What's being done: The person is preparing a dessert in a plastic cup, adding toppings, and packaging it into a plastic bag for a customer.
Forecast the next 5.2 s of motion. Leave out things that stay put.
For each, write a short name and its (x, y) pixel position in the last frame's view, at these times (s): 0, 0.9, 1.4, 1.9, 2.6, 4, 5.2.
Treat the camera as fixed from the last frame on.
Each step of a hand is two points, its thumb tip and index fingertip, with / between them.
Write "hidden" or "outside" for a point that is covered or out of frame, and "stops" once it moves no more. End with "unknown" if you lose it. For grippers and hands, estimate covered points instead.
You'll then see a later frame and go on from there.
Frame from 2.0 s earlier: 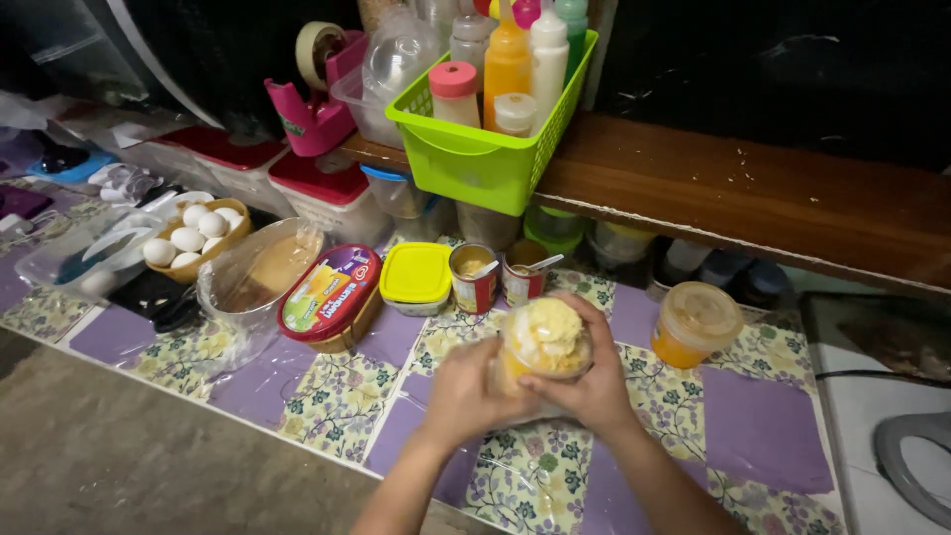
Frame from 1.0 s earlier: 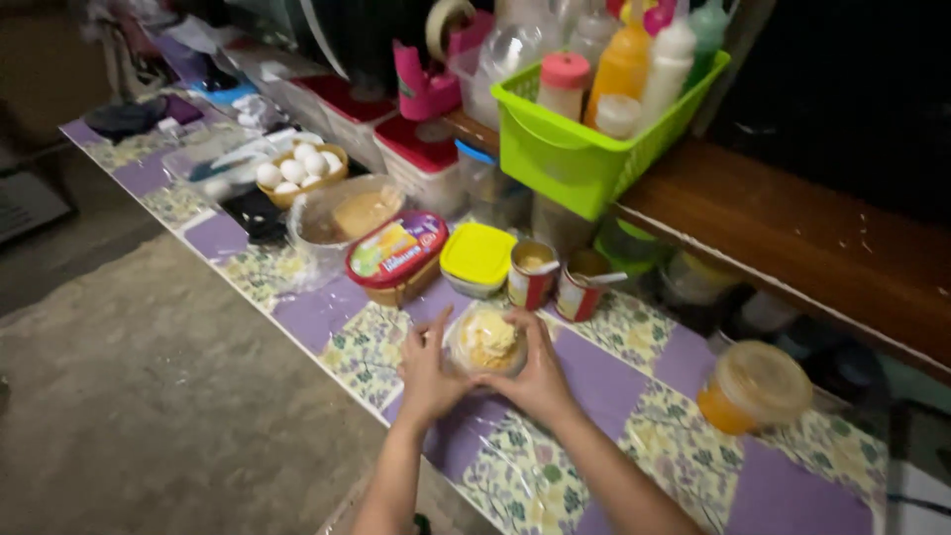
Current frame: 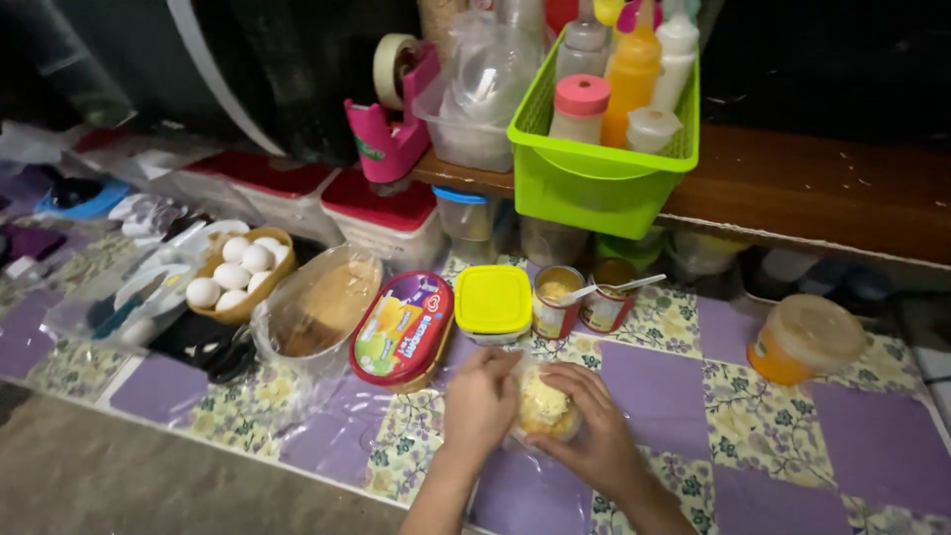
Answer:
translucent plastic carry bag: (535, 415) (536, 388) (506, 374) (506, 374) (506, 374) (549, 388) (522, 408)
left hand: (508, 380)/(517, 357) (397, 232)/(399, 216) (369, 206)/(377, 195) (365, 203)/(376, 197) (384, 225)/(391, 211) (491, 385)/(497, 366) (497, 367)/(519, 355)
right hand: (524, 443)/(541, 382) (442, 400)/(440, 390) (399, 234)/(391, 222) (425, 225)/(428, 226) (366, 293)/(362, 273) (478, 374)/(487, 332) (567, 355)/(573, 316)

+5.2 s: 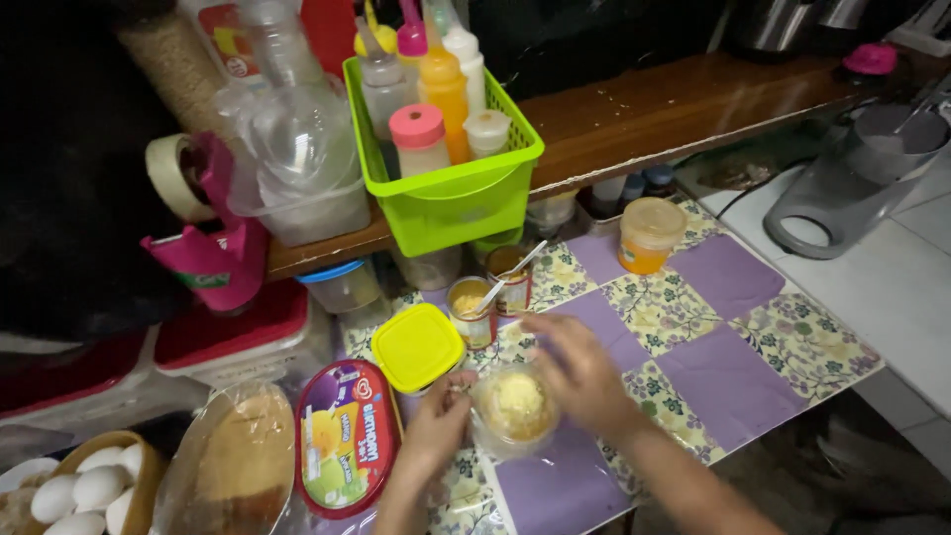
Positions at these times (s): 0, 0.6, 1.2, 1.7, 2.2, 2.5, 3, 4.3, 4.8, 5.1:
clear plastic cup of dessert: (516, 406) (517, 407) (518, 405) (526, 404) (537, 401) (550, 403) (553, 418) stops
translucent plastic carry bag: (513, 421) (513, 417) (522, 410) (536, 412) (553, 410) (564, 415) (558, 430) (559, 426) (563, 413) (573, 422)
left hand: (467, 401)/(476, 377) (488, 363)/(484, 361) (511, 355)/(511, 354) (550, 409)/(519, 365) (560, 393)/(513, 369) (570, 396)/(517, 364) (500, 377)/(482, 372) (509, 413)/(513, 419) (484, 382)/(489, 404) (491, 396)/(504, 420)
right hand: (535, 351)/(521, 314) (527, 417)/(513, 368) (528, 368)/(527, 360) (558, 382)/(549, 357) (570, 372)/(550, 346) (584, 414)/(572, 377) (586, 405)/(585, 370) (593, 387)/(586, 348) (601, 322)/(600, 324) (579, 334)/(572, 323)

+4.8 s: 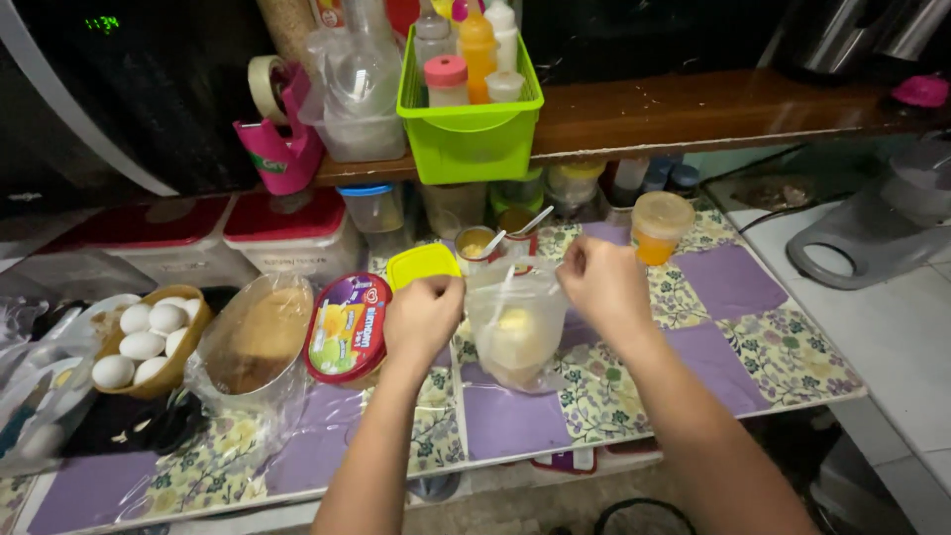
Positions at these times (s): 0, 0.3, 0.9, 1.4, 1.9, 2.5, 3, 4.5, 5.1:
clear plastic cup of dessert: (517, 339) (517, 339) (517, 339) (517, 339) (461, 365) outside outside outside outside
translucent plastic carry bag: (516, 324) (518, 327) (510, 333) (512, 330) (448, 345) (207, 517) outside outside outside
left hand: (456, 282)/(460, 309) (458, 292)/(467, 320) (466, 293)/(475, 315) (468, 303)/(482, 319) (427, 426)/(407, 406) outside outside outside outside
right hand: (571, 264)/(571, 269) (545, 265)/(540, 254) (511, 314)/(503, 311) (510, 303)/(510, 275) (449, 309)/(423, 296) (103, 491)/(75, 488) outside outside outside

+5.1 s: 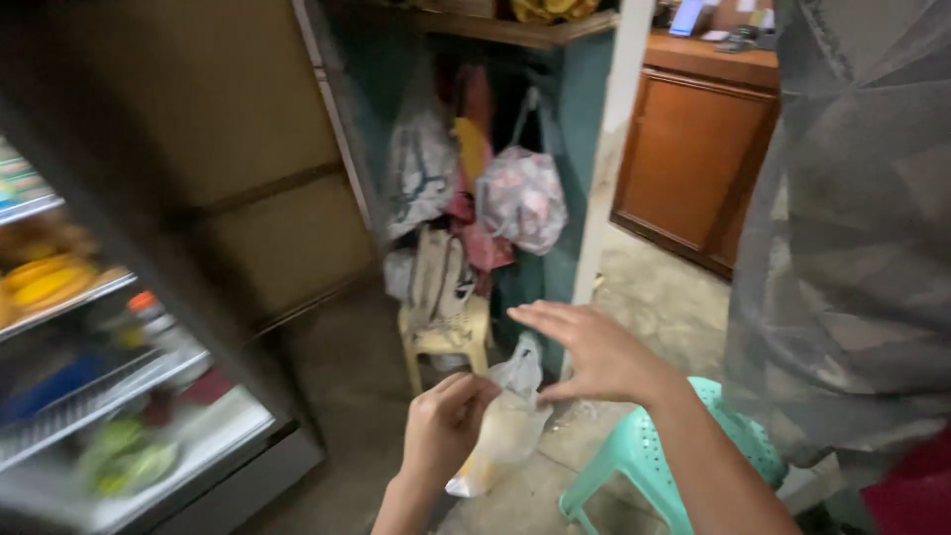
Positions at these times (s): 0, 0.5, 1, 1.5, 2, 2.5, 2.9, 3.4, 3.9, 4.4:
clear plastic cup of dessert: (495, 443) (559, 281) (629, 194) (696, 164) (780, 105) (770, 72) (743, 68) outside outside outside
translucent plastic carry bag: (502, 421) (565, 271) (637, 189) (706, 157) (787, 100) (773, 68) (746, 61) outside outside outside
left hand: (485, 399)/(490, 396) (558, 236)/(559, 236) (633, 158)/(637, 155) (710, 123)/(712, 118) (783, 77)/(784, 75) (737, 92)/(731, 86) (738, 106)/(726, 86) (752, 30)/(740, 18) outside outside
right hand: (546, 406)/(514, 312) (594, 259)/(605, 259) (663, 174)/(658, 181) (746, 146)/(743, 150) (808, 88)/(807, 94) (785, 51)/(782, 56) (763, 21)/(762, 26) outside outside outside

